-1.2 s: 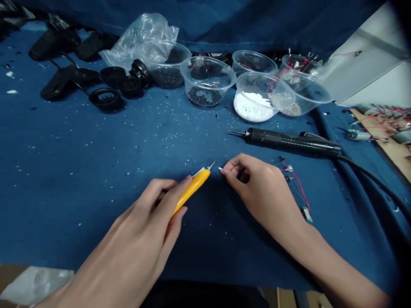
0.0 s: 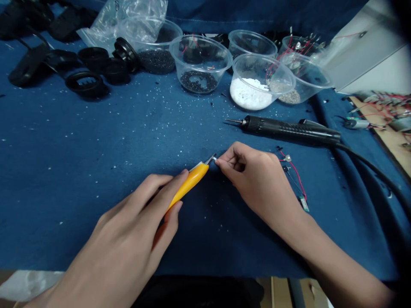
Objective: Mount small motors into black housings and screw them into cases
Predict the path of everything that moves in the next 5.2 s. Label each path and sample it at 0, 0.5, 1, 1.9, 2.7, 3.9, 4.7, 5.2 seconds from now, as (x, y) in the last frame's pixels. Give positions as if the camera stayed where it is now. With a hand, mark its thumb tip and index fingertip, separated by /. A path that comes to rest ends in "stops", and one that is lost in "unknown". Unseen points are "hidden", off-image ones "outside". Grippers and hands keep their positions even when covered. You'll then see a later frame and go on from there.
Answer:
yellow utility knife: (187, 186) (195, 177) (184, 184) (182, 184) (182, 184) (189, 181) (96, 156) (96, 156)
small silver motor with red and black wires: (289, 171) (289, 171) (289, 171) (289, 171) (289, 171) (289, 171) (246, 155) (240, 160)
left hand: (176, 208)/(191, 172) (173, 210)/(194, 180) (176, 201)/(192, 168) (173, 200)/(189, 167) (174, 202)/(190, 168) (175, 204)/(195, 171) (183, 167)/(192, 151) (223, 159)/(222, 161)
right hand: (227, 163)/(223, 167) (226, 162)/(224, 168) (226, 163)/(224, 168) (226, 166)/(224, 168) (224, 164)/(226, 168) (224, 164)/(224, 168) (242, 158)/(253, 176) (239, 149)/(244, 169)

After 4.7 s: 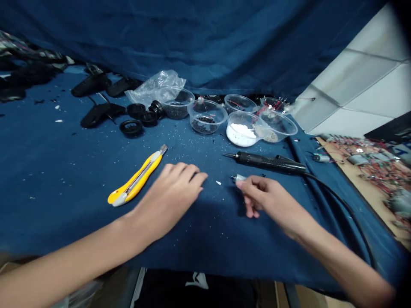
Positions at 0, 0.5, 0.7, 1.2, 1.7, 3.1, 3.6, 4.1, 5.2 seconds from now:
small silver motor with red and black wires: (240, 180) (238, 185) (252, 169) (248, 179) (248, 178) (244, 180) (250, 180) (247, 183) (243, 185)
left hand: (198, 186)/(203, 176) (223, 182)/(223, 184) (230, 185)/(231, 185) (235, 186)/(235, 185) (234, 186)/(234, 184) (230, 185)/(226, 186) (228, 183)/(224, 184) (237, 189)/(229, 189) (239, 191)/(230, 190)
right hand: (236, 182)/(244, 195) (234, 176)/(239, 190) (252, 174)/(248, 170) (242, 180)/(255, 189) (241, 179)/(256, 187) (233, 180)/(247, 189) (238, 179)/(255, 189) (235, 182)/(251, 192) (235, 185)/(245, 193)

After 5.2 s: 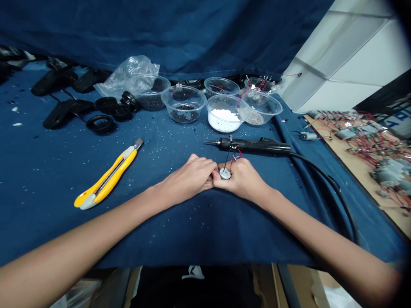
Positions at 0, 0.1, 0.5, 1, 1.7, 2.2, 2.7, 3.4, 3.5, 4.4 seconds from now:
small silver motor with red and black wires: (225, 173) (225, 173) (221, 172) (215, 168) (226, 143) (226, 148) (233, 144) (228, 147) (230, 148) (231, 140)
left hand: (220, 180)/(210, 180) (219, 180)/(210, 180) (216, 182)/(218, 172) (227, 171)/(225, 170) (234, 157)/(228, 164) (233, 159)/(225, 167) (235, 151)/(230, 157) (237, 159)/(230, 164) (235, 162)/(229, 170) unknown
right hand: (215, 173)/(226, 181) (215, 174)/(225, 181) (212, 172)/(224, 181) (221, 176)/(225, 167) (217, 143)/(205, 142) (213, 147)/(211, 157) (219, 143)/(217, 152) (216, 149)/(213, 155) (216, 152)/(211, 158) (218, 138)/(213, 152)

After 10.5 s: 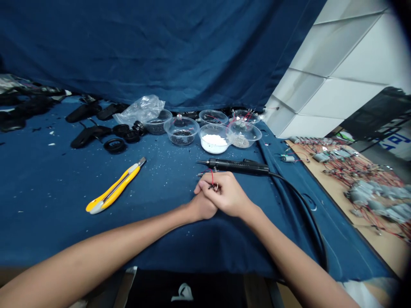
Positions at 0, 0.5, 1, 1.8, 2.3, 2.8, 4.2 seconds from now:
small silver motor with red and black wires: (213, 186) (215, 186) (212, 191) (221, 180) (213, 185) (213, 183) (186, 298)
left hand: (224, 195)/(225, 194) (225, 194)/(226, 196) (225, 178)/(218, 185) (225, 188)/(232, 185) (217, 198)/(217, 186) (222, 196)/(215, 183) (200, 306)/(197, 293)
right hand: (203, 186)/(197, 195) (204, 185)/(198, 194) (203, 170)/(199, 182) (206, 178)/(198, 178) (224, 193)/(231, 195) (210, 184)/(216, 187) (195, 304)/(182, 297)

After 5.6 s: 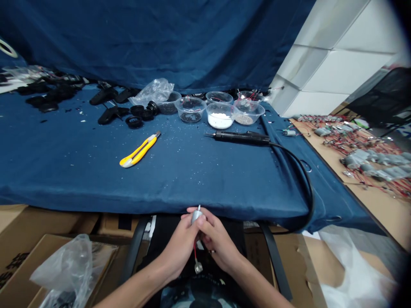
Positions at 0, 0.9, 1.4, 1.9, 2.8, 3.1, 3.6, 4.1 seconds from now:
tiny white plastic gear: (199, 208) (201, 206) (194, 130) hidden hidden hidden hidden hidden
small silver motor with red and black wires: (196, 217) (200, 213) (197, 138) (216, 134) (222, 141) (218, 147) (222, 154) (220, 142)
left hand: (205, 216)/(209, 221) (210, 214)/(212, 227) (201, 130)/(212, 143) (210, 121)/(208, 120) (224, 125)/(222, 142) (223, 132)/(222, 146) (223, 137)/(221, 146) (224, 132)/(219, 138)
right hand: (195, 220)/(190, 212) (191, 221)/(191, 216) (209, 156)/(212, 143) (222, 132)/(217, 134) (222, 112)/(222, 116) (215, 124)/(204, 133) (214, 131)/(206, 139) (214, 125)/(208, 131)

